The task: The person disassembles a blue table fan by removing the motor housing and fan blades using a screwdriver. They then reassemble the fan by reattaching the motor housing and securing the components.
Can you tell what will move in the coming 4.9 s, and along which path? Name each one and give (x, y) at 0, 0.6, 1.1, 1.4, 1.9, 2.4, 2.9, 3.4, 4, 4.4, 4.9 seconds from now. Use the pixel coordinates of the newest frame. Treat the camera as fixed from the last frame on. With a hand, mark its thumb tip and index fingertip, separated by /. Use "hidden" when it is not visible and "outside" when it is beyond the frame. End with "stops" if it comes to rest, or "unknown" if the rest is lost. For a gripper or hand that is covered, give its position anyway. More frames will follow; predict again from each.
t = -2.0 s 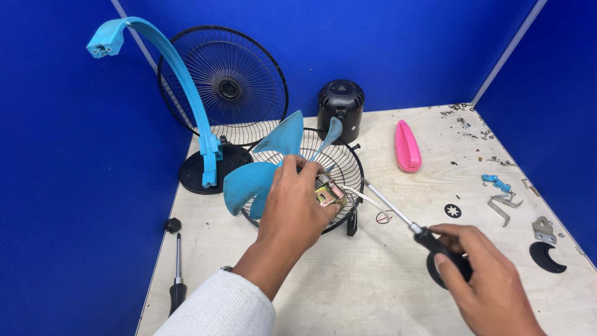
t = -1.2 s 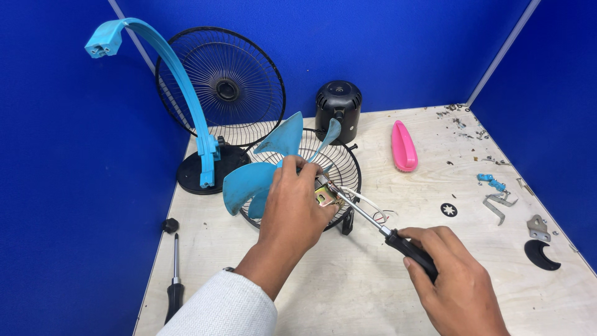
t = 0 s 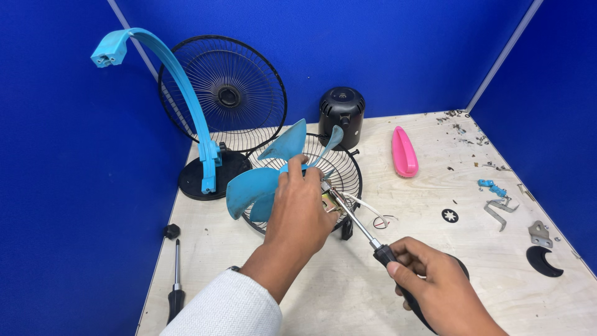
fan motor with blue blades: (302, 184) (303, 185) (302, 183) (303, 183) (301, 181) (298, 180) (298, 180) (290, 179) (297, 175) stops
large black-handled screwdriver: (380, 249) (383, 247) (384, 248) (384, 246) (381, 243) (374, 247) (375, 246) (346, 261) (365, 251) (349, 256) (356, 250)
left hand: (338, 219)/(321, 178) (340, 220)/(322, 177) (337, 218)/(321, 178) (337, 217)/(323, 177) (336, 216)/(321, 178) (331, 216)/(318, 176) (332, 217)/(320, 175) (313, 224)/(307, 182) (324, 214)/(316, 177) stops
right hand: (386, 267)/(386, 264) (383, 260)/(392, 272) (389, 243)/(387, 264) (380, 249)/(389, 265) (372, 246)/(381, 255) (377, 239)/(370, 254) (377, 229)/(358, 232) (350, 248)/(343, 282) (368, 240)/(353, 254) (358, 245)/(346, 263) (369, 256)/(346, 260)

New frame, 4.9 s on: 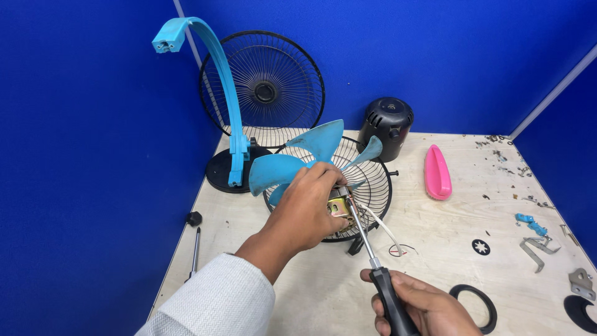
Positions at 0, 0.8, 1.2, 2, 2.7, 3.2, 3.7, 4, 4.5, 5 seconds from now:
right hand: (391, 277)/(365, 277) (392, 263)/(367, 280) (393, 262)/(378, 279) (380, 258)/(372, 261) (376, 283)/(367, 295) (392, 269)/(372, 291) (389, 268)/(370, 287) (386, 265)/(365, 288) (386, 263)/(368, 291) (387, 267)/(356, 283)

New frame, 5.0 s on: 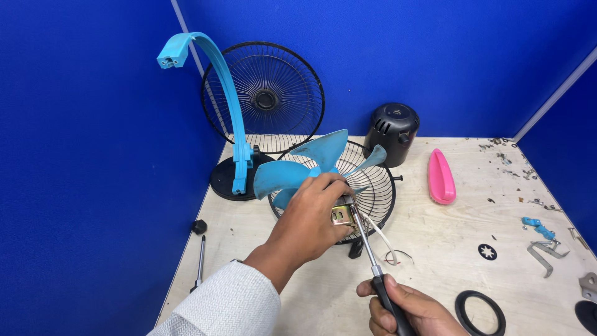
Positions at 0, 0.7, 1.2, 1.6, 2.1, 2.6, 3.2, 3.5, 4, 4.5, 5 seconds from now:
fan motor with blue blades: (326, 189) (330, 190) (333, 190) (337, 192) (338, 192) (337, 195) (340, 200) (337, 196) (343, 188) stops
large black-handled screwdriver: (378, 275) (373, 285) (449, 291) (529, 306) (520, 299) stops
long metal screw: hidden hidden hidden hidden hidden hidden (381, 227) (360, 223) (367, 207) (366, 201) (369, 199)
left hand: (350, 233)/(351, 195) (337, 239)/(346, 177) (346, 239)/(342, 180) (346, 237)/(347, 178) (343, 241)/(339, 184) (346, 244)/(345, 186) (338, 250)/(347, 198) (349, 240)/(345, 186) (364, 231)/(353, 190) (366, 230)/(357, 188) (371, 224)/(359, 183)
right hand: (392, 272)/(360, 288) (366, 307)/(370, 305) (438, 309)/(444, 303) (538, 327)/(552, 311) (572, 247)/(564, 242) (552, 246)/(551, 246) (385, 229)/(380, 233) (364, 228)/(362, 232) (369, 210)/(372, 211) (367, 207)/(369, 208) (377, 209)/(374, 201)

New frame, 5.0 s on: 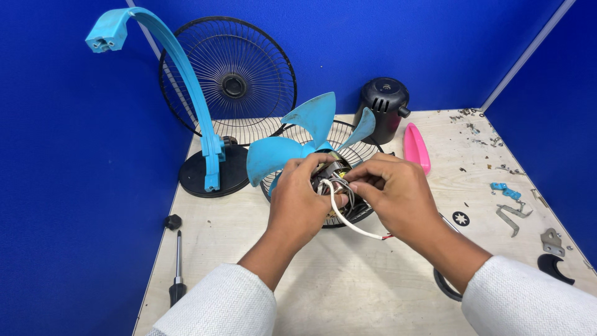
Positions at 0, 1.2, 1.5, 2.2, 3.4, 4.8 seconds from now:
long metal screw: (344, 176) (347, 173) (350, 171) (358, 163) hidden hidden
left hand: (348, 201)/(332, 161) (350, 208)/(338, 164) (349, 206)/(338, 164) (348, 213)/(339, 168) (356, 205)/(339, 170) (354, 217)/(344, 166)
right hand: (353, 186)/(349, 178) (352, 180)/(352, 175) (350, 184)/(358, 165) (346, 187)/(349, 169) (356, 182)/(362, 185) (491, 197)/(497, 191)

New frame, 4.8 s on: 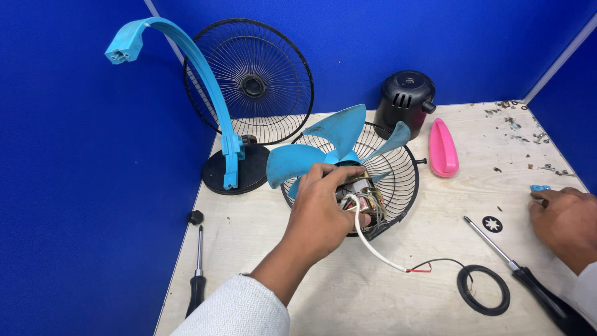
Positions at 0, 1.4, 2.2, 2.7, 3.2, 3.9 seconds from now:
left hand: (372, 226)/(363, 172) (376, 229)/(367, 172) (374, 221)/(366, 176) (371, 221)/(370, 183) (367, 226)/(366, 189) (371, 225)/(365, 185)
right hand: (532, 203)/(540, 196) (375, 179)/(377, 182) (380, 186)/(372, 180) (376, 190)/(378, 190) (384, 189)/(374, 186) (378, 217)/(368, 191)

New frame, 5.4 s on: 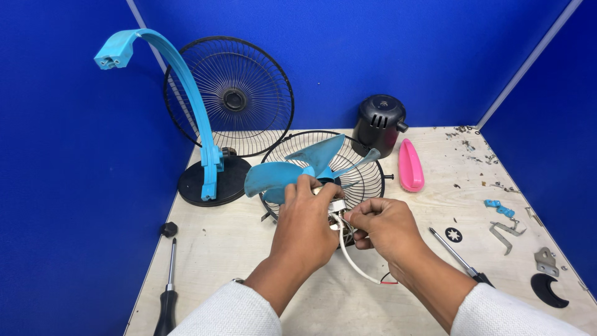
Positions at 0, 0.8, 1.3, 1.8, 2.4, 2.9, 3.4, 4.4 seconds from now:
left hand: (334, 230)/(340, 198) (340, 226)/(340, 196) (338, 227)/(337, 193) (328, 231)/(333, 195) (339, 227)/(330, 184) stops
right hand: (346, 213)/(350, 221) (348, 213)/(349, 214) (345, 215)/(341, 188) (343, 219)/(337, 197) (341, 205)/(339, 188) (341, 211)/(338, 190) (340, 211)/(342, 195) (405, 213)/(403, 199)

